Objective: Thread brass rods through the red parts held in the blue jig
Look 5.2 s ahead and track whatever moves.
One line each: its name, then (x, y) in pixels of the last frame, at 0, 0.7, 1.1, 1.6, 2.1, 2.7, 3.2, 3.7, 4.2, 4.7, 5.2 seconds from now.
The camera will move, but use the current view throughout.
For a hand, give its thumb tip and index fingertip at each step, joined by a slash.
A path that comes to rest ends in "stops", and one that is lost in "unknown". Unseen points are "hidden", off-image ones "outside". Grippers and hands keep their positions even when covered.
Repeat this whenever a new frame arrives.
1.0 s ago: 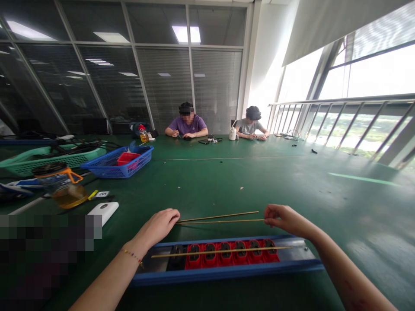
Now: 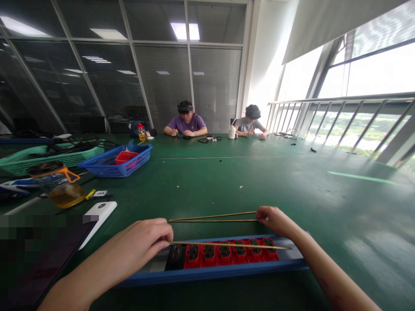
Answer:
thin brass rod: (214, 216) (214, 216) (214, 216) (217, 216) (218, 217) (224, 231) (224, 243) stops
thin brass rod: (215, 221) (215, 221) (215, 221) (217, 220) (219, 217) (224, 233) (224, 245) stops
thin brass rod: (225, 244) (196, 223) (213, 226) (217, 222) (218, 218) (224, 235) (224, 248) stops
left hand: (169, 241)/(168, 249) (143, 220)/(143, 222) (171, 229)/(176, 227) (179, 224)/(188, 219) (181, 221)/(182, 222) (182, 228)/(177, 235) (181, 240)/(179, 243) (183, 240)/(182, 244) (185, 242)/(183, 248) (177, 230)/(178, 236) (175, 247)/(168, 256)
right hand: (262, 220)/(258, 221) (262, 220)/(257, 219) (255, 221)/(253, 214) (257, 218)/(249, 216) (259, 220)/(255, 221) (271, 227)/(270, 228) (270, 238)/(272, 241) (270, 236)/(268, 241) (273, 239)/(274, 240) (275, 232)/(269, 237) (271, 233)/(276, 240)

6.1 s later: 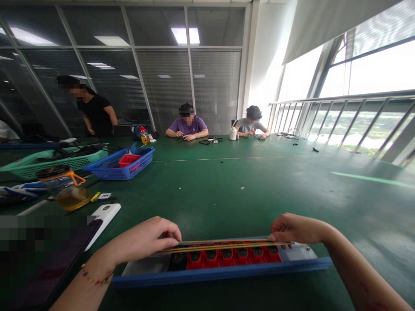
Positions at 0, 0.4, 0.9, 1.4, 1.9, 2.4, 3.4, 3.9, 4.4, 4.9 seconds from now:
thin brass rod: (226, 241) (222, 229) (211, 216) (220, 221) stops
thin brass rod: (225, 246) (222, 246) (222, 246) (222, 246) (217, 237) (237, 224) (222, 226) stops
thin brass rod: (225, 248) (225, 248) (225, 248) (225, 248) (225, 248) (225, 248) (225, 248) (225, 247) (228, 248) (220, 224)
left hand: (178, 241)/(178, 248) (175, 220)/(177, 220) (172, 209)/(173, 210) (181, 223)/(181, 226) (183, 224)/(183, 226) (184, 223)/(183, 227) (188, 230)/(184, 234) (178, 253)/(176, 255) (170, 253)/(172, 254) (161, 227)/(161, 234)
right hand: (272, 239)/(281, 248) (278, 245)/(280, 248) (278, 245)/(280, 251) (276, 242)/(280, 244) (275, 220)/(274, 228) (282, 215)/(282, 220) (260, 221)/(262, 223) stops

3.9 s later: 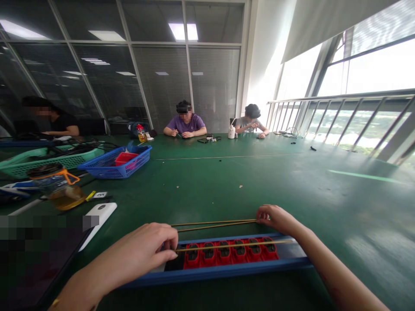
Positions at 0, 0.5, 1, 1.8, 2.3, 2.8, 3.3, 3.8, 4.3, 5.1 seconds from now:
thin brass rod: (216, 222) (216, 222) (218, 222) (222, 221) (218, 221) (218, 225) (220, 215) (222, 245) (222, 245) (222, 238)
thin brass rod: (217, 225) (217, 224) (218, 224) (221, 223) (218, 223) (218, 225) (220, 215) (222, 247) (222, 246) (219, 248)
thin brass rod: (223, 246) (226, 246) (217, 223) (221, 224) (218, 225) (218, 226) (220, 216) (222, 249) stops
left hand: (174, 252)/(172, 255) (166, 253)/(168, 253) (158, 226)/(157, 233) (181, 225)/(181, 228) (171, 230)/(174, 226) (170, 227)/(179, 230) (177, 217)/(180, 221) (164, 258)/(168, 250) (165, 253)/(165, 252) (170, 230)/(175, 235)
right hand: (259, 220)/(259, 221) (259, 220)/(260, 221) (260, 218)/(260, 220) (272, 220)/(268, 222) (266, 223)/(261, 217) (267, 219)/(261, 222) (266, 216)/(266, 217) (277, 243)/(279, 243) (275, 244)/(274, 241) (276, 244)/(273, 238)

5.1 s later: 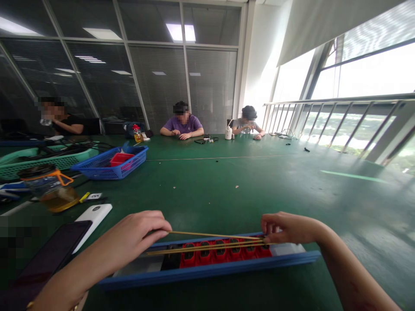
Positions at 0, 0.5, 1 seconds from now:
thin brass rod: (216, 236) (213, 212) (213, 218)
left hand: (167, 229)/(171, 235) (171, 211)/(173, 214) (175, 222)/(175, 225)
right hand: (269, 241)/(266, 236) (274, 241)/(269, 237) (270, 233)/(271, 237)

